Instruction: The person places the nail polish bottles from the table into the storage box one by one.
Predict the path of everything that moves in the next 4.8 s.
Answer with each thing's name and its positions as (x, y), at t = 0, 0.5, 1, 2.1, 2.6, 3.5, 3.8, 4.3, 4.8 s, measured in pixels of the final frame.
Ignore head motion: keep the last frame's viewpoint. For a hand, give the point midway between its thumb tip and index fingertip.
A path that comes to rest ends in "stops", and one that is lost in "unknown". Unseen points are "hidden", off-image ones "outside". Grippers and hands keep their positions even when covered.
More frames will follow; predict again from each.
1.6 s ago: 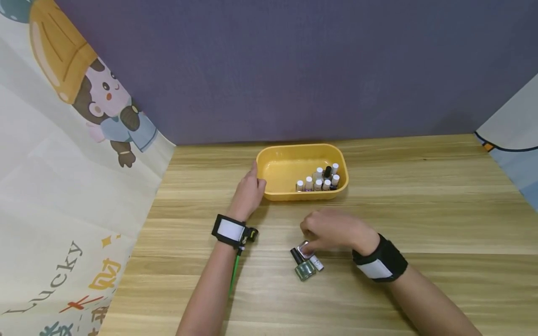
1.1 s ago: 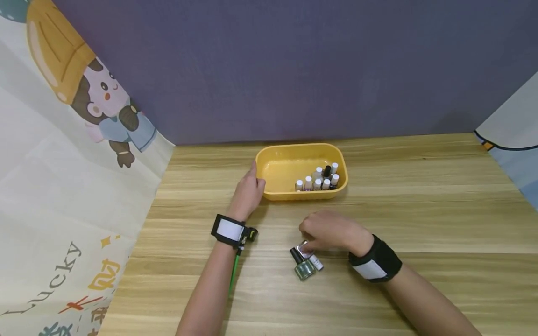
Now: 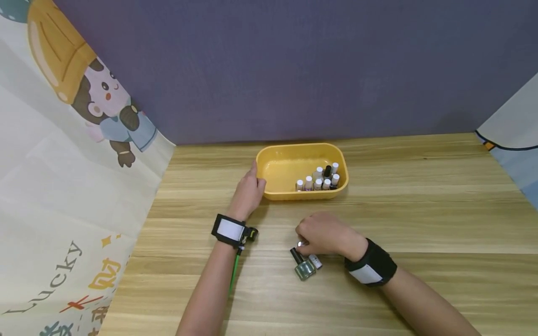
pink nail polish bottle with white cap: (310, 256) (305, 245) (305, 242) (308, 236) (307, 232) (307, 230) (303, 233) (303, 229) (294, 212)
right hand: (305, 250) (311, 248) (308, 244) (313, 240) (312, 234) (314, 233) (310, 239) (305, 237) (298, 219)

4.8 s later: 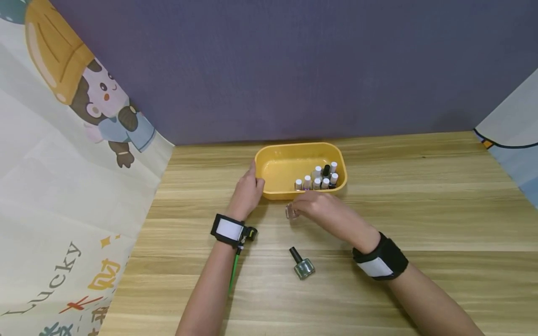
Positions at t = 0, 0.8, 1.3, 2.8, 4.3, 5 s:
pink nail polish bottle with white cap: (293, 211) (295, 192) (301, 183) (308, 168) (310, 174) (310, 173)
right hand: (297, 218) (299, 197) (307, 187) (315, 170) (312, 175) (314, 175)

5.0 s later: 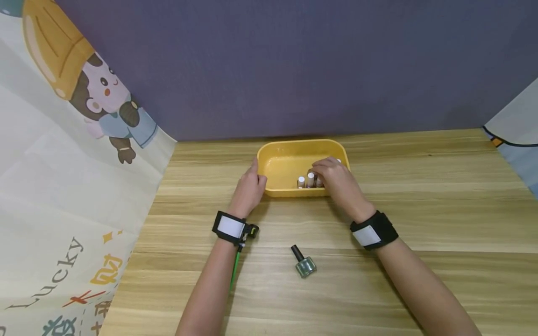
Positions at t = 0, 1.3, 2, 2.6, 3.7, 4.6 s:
right hand: (317, 172) (321, 170) (305, 196) (297, 220) (290, 251) (293, 254)

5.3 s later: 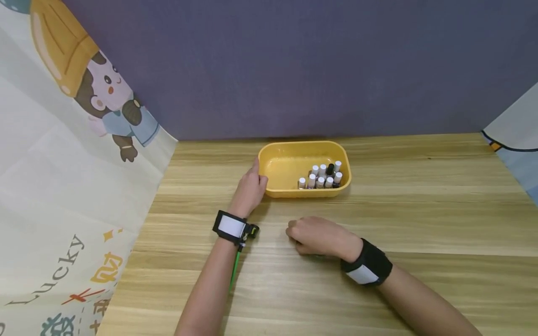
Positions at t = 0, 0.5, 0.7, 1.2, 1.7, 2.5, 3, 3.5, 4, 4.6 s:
green nail polish bottle with black cap: (312, 251) (318, 240) (315, 232) (307, 221) (301, 207) (302, 184) (305, 179) (308, 174) (308, 171) (309, 169)
right hand: (301, 245) (307, 232) (312, 227) (310, 217) (306, 205) (309, 184) (312, 179) (316, 174) (317, 171) (318, 169)

